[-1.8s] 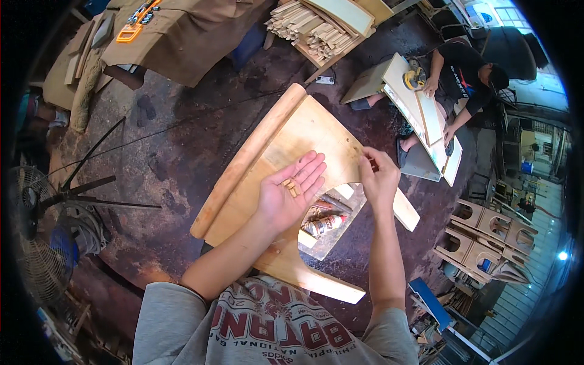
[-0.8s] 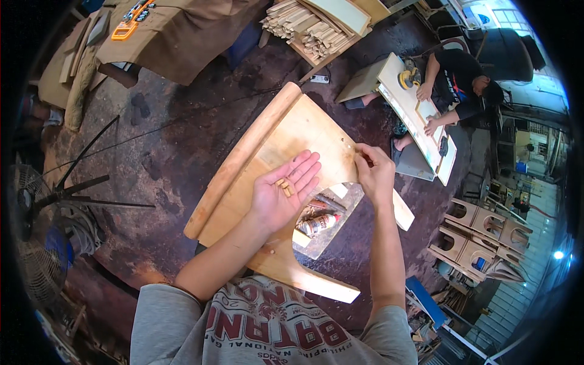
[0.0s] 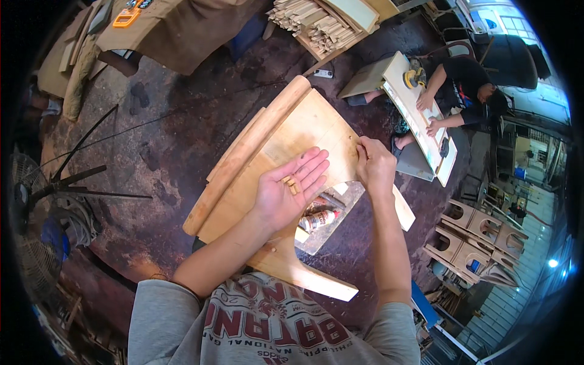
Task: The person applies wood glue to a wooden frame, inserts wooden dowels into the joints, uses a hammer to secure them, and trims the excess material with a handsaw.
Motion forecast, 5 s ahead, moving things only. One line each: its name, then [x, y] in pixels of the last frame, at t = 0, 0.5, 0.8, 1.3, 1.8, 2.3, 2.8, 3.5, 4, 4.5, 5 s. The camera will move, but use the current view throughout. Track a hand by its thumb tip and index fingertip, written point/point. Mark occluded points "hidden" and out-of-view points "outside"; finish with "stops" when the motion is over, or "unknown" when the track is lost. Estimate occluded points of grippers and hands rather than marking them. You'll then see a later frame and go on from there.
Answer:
small wooden dowel: hidden hidden hidden [300, 191] [358, 162] [355, 136] [351, 136] hidden hidden hidden hidden
wooden-handled hammer: hidden hidden hidden hidden hidden hidden hidden [334, 196] [320, 191] [379, 200] [388, 162]
right hand: [361, 143]/[362, 138] [359, 155]/[360, 147] [305, 191]/[302, 180] [304, 193]/[303, 183] [361, 160]/[361, 155] [357, 137]/[360, 134] [352, 138]/[355, 133] [322, 208]/[321, 206] [319, 191]/[322, 181] [363, 230]/[360, 222] [378, 209]/[385, 196]

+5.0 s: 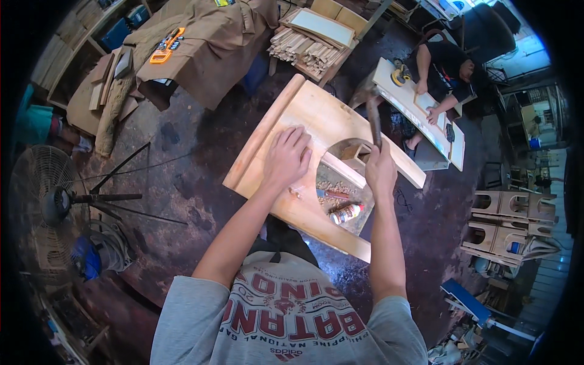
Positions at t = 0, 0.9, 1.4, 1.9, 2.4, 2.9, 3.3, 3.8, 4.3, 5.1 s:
wooden-handled hammer: [373, 116] [370, 120] [373, 111] [361, 118] [364, 122] [357, 114] [366, 128] [332, 211] [326, 209] [310, 205]
left hand: [308, 149]/[308, 135] [308, 148]/[308, 138] [307, 147]/[308, 137] [307, 147]/[308, 138] [305, 147]/[307, 138] [303, 146]/[308, 138] [302, 144]/[307, 134] [295, 139]/[298, 128] stops
right hand: [375, 146]/[379, 139] [372, 147]/[376, 143] [369, 142]/[375, 137] [366, 142]/[371, 137] [369, 147]/[374, 140] [360, 140]/[365, 136] [369, 154]/[374, 148] [332, 248]/[339, 232] [329, 245]/[336, 230] [323, 241]/[327, 223]

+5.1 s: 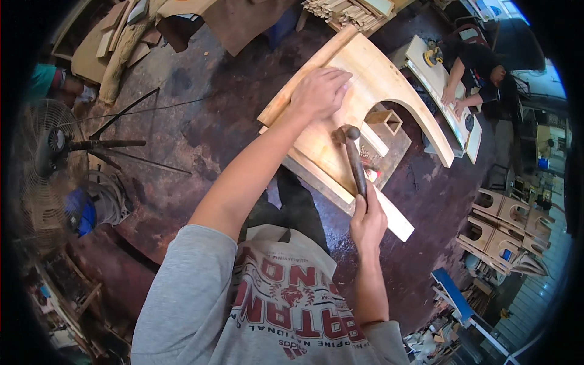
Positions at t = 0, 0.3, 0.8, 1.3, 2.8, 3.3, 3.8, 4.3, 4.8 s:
wooden-handled hammer: [354, 157] [364, 153] [394, 147] [423, 165] stops
flush-cut handsaw: [359, 153] [359, 153] [359, 153] [341, 155] [422, 157] [425, 157] [405, 132] [397, 108] [397, 105]
left hand: [345, 84]/[350, 73] [345, 83]/[349, 73] [340, 79]/[341, 65] [332, 79]/[332, 62] [422, 141]/[413, 145] [428, 140]/[421, 148] [404, 182]/[392, 178] [382, 227]/[390, 200] [378, 222]/[384, 203]
right hand: [363, 199]/[369, 180] [369, 193]/[373, 173] [394, 164]/[392, 156] [357, 159]/[355, 151] [418, 185]/[416, 181] [421, 185]/[418, 181] [413, 155]/[408, 142] [403, 133]/[401, 121] [402, 128]/[404, 116]

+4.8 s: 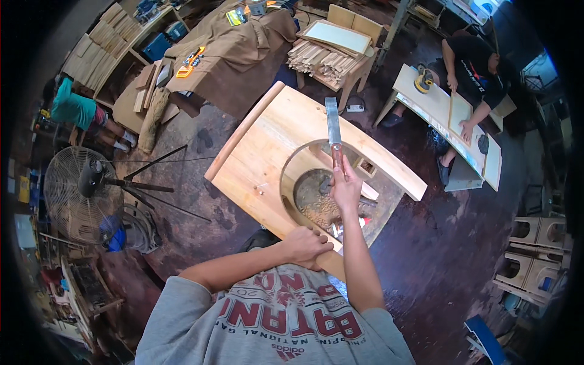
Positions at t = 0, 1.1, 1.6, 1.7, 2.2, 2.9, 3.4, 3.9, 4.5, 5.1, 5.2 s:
flush-cut handsaw: [335, 143] [333, 151] [337, 156] [335, 150] [330, 141] [327, 146] [326, 137] [316, 145] [324, 141] [323, 143] [324, 147]
right hand: [335, 165]/[342, 152] [335, 176]/[341, 161] [341, 181]/[348, 164] [339, 176]/[346, 160] [333, 168]/[339, 155] [331, 175]/[335, 160] [328, 160]/[335, 147] [323, 175]/[327, 162] [327, 167]/[331, 157] [328, 171]/[332, 158] [328, 174]/[332, 161]

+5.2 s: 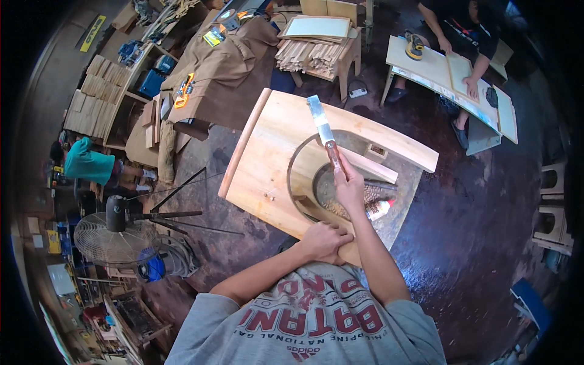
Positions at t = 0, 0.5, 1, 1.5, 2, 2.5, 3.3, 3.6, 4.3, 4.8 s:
flush-cut handsaw: [328, 140] [327, 139] [325, 132] [321, 136] [323, 138] [343, 143] [284, 229] [281, 227] [288, 224] [287, 222]
left hand: [340, 259]/[349, 235] [340, 260]/[349, 236] [341, 259]/[350, 236] [341, 258]/[347, 236] [342, 258]/[345, 237] [347, 260]/[347, 237] [365, 267]/[370, 241] [364, 268]/[366, 244] stops
right hand: [335, 165]/[338, 152] [334, 164]/[337, 150] [332, 161]/[335, 145] [328, 163]/[332, 148] [327, 163]/[331, 150] [349, 178]/[353, 160] [282, 256]/[294, 240] [279, 253]/[293, 237] [287, 249]/[297, 232] [288, 250]/[298, 233]

